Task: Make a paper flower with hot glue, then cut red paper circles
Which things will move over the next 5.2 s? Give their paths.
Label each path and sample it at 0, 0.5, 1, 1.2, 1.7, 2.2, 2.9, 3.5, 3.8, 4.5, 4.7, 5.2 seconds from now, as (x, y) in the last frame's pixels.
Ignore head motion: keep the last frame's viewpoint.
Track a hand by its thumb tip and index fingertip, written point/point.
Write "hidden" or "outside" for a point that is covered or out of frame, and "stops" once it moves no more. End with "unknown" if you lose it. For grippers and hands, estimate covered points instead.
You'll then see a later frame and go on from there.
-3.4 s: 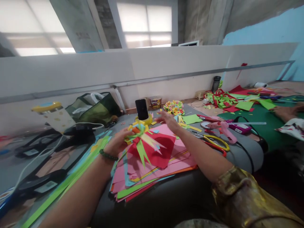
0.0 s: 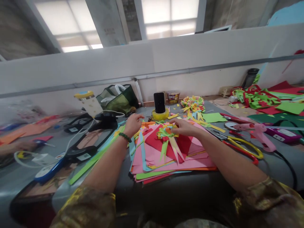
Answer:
small orange paper piece: hidden hidden hidden (137, 124) (153, 117) (155, 117) (156, 121) (162, 123) (160, 123) (161, 122) (161, 122) (163, 124)
scissors with red and yellow handles: (230, 141) (230, 141) (230, 141) (230, 141) (230, 141) (230, 141) (230, 141) (231, 141) (231, 144) (218, 139) (198, 146) (191, 146)
left hand: (140, 122)/(145, 121) (134, 120)/(132, 120) (139, 125)/(137, 124) (141, 123)/(139, 124) (156, 119)/(153, 118) (157, 118)/(152, 118) (160, 122)/(155, 121) (167, 128)/(163, 125) (165, 126)/(161, 125) (166, 126)/(162, 125) (166, 125)/(162, 125) (168, 130)/(166, 129)
right hand: (170, 131)/(169, 125) (171, 122)/(171, 125) (172, 122)/(171, 125) (172, 122)/(171, 125) (169, 118)/(167, 115) (169, 122)/(168, 116) (190, 109)/(187, 107) (239, 148)/(233, 146) (244, 151)/(235, 139) (229, 157)/(201, 132) (197, 167)/(186, 136) (189, 164)/(182, 138)

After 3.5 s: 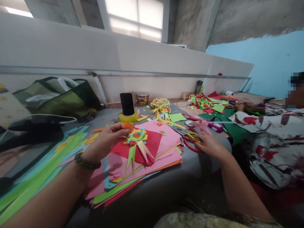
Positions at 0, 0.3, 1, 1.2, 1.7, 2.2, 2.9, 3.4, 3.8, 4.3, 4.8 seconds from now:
small orange paper piece: (128, 127) (126, 127) (127, 127) (126, 126) (128, 129) (129, 131) (126, 130) hidden hidden hidden (134, 163)
scissors with red and yellow handles: (189, 136) (189, 138) (180, 137) (164, 146) (159, 147) (159, 148) (182, 134) stops
pink hot glue gun: (203, 125) (203, 125) (203, 125) (203, 125) (203, 125) (203, 125) (203, 125) (203, 125) (203, 124) (159, 128) (155, 133)
left hand: (133, 132)/(129, 130) (132, 131)/(127, 129) (132, 130)/(128, 130) (132, 129)/(128, 130) (135, 135)/(132, 134) (135, 136)/(133, 135) (134, 133)/(129, 134) (132, 156)/(135, 160) unknown
right hand: (194, 141)/(191, 140) (197, 143)/(191, 134) (187, 152)/(167, 132) (163, 168)/(154, 138) (156, 168)/(150, 140) (152, 161)/(151, 144) (179, 133)/(179, 131) (197, 128)/(201, 134) (197, 128)/(200, 131) (154, 135)/(164, 143) (151, 140)/(161, 146)

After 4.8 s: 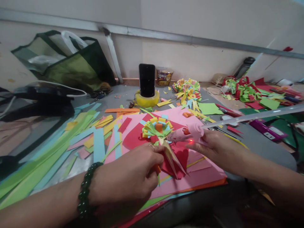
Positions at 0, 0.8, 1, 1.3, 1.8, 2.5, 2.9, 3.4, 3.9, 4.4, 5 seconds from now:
small orange paper piece: (158, 169) (158, 169) (157, 168) (158, 168) (158, 167) (156, 167) (157, 160) (158, 151) (159, 142) (160, 145) (167, 133)
pink hot glue gun: (190, 132) (187, 134) (186, 132) (187, 133) (190, 135) (190, 135) (275, 109) (265, 127) (267, 131) stops
left hand: (152, 172)/(154, 180) (154, 172)/(157, 182) (153, 173)/(155, 181) (153, 172)/(160, 182) (152, 171)/(155, 180) (152, 172)/(156, 179) unknown
right hand: (183, 141)/(192, 149) (183, 141)/(192, 151) (184, 141)/(191, 148) (185, 143)/(190, 150) (185, 143)/(194, 153) (185, 142)/(194, 153) (249, 117)/(261, 134) (249, 130)/(266, 142) (293, 151)/(279, 149) (169, 151)/(154, 149) (170, 136)/(170, 137)

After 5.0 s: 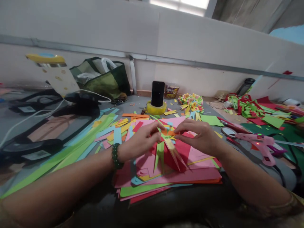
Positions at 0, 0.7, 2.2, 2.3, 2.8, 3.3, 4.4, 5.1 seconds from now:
small orange paper piece: (171, 134) (168, 140) (167, 141) (167, 141) (168, 140) (168, 139) hidden hidden
left hand: (162, 136)/(168, 133) (160, 156)/(159, 161) (161, 156)/(161, 162) (161, 157)/(161, 161) (159, 157)/(161, 161) (157, 156)/(162, 159) (158, 168)/(164, 160) (162, 164)/(163, 163)
right hand: (174, 136)/(174, 136) (169, 140)/(171, 142) (168, 142)/(169, 146) (168, 143)/(170, 146) (174, 139)/(166, 143) (174, 135)/(164, 138) (169, 140)/(167, 144) (168, 139)/(167, 144)

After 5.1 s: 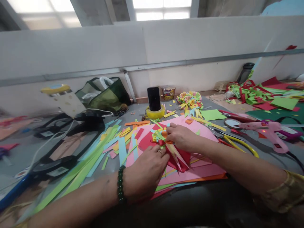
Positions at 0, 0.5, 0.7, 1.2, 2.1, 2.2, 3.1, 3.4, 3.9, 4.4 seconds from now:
multicolored paper flower with ribbon tails: (161, 136) (166, 136) (166, 137) (166, 144) (163, 137) (163, 135) (130, 115) (132, 114) (143, 122) (162, 138)
red paper sheet: (166, 149) (166, 149) (166, 149) (166, 149) (166, 149) (166, 149) (164, 142) (167, 140) (168, 147) (173, 149)
pink paper sheet: hidden hidden hidden hidden hidden hidden (169, 153) (170, 151) (178, 155) (165, 153)
left hand: (166, 165)/(168, 165) (161, 133)/(155, 127) (165, 134)/(158, 127) (160, 136)/(158, 135) (169, 139)/(166, 128) (168, 136)/(165, 127) (128, 115)/(135, 100) (130, 117)/(136, 103) (142, 124)/(148, 112) (161, 140)/(166, 129)
right hand: (170, 140)/(170, 145) (177, 121)/(171, 118) (174, 122)/(170, 120) (168, 127)/(165, 124) (165, 141)/(157, 128) (162, 140)/(157, 127) (162, 171)/(164, 142) (168, 161)/(168, 158) (184, 166)/(177, 150) (195, 125)/(195, 121)

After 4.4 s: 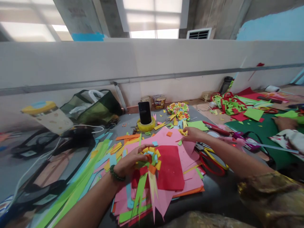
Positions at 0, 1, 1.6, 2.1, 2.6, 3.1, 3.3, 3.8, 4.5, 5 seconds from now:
multicolored paper flower with ribbon tails: (151, 158) (146, 147) (141, 144) (138, 145) (138, 147) (139, 148) (139, 148) (116, 136) (136, 144) (145, 142)
red paper sheet: (161, 168) (157, 170) (155, 165) (160, 161) (162, 159) (178, 144) (185, 136) (169, 172) (164, 171) (164, 172)
left hand: (150, 161)/(155, 148) (145, 150)/(144, 138) (138, 147)/(139, 136) (135, 149)/(137, 141) (136, 151)/(139, 141) (137, 151)/(140, 142) (135, 150)/(139, 141) (114, 138)/(116, 129) (137, 146)/(135, 136) (144, 144)/(144, 134)
right hand: (182, 139)/(182, 134) (168, 167)/(167, 149) (170, 151)/(172, 150) (173, 153)/(173, 150) (175, 158)/(183, 156) (190, 141)/(191, 141) (199, 134)/(198, 132) (171, 154)/(179, 153) (186, 184)/(182, 180) (201, 190)/(194, 184)

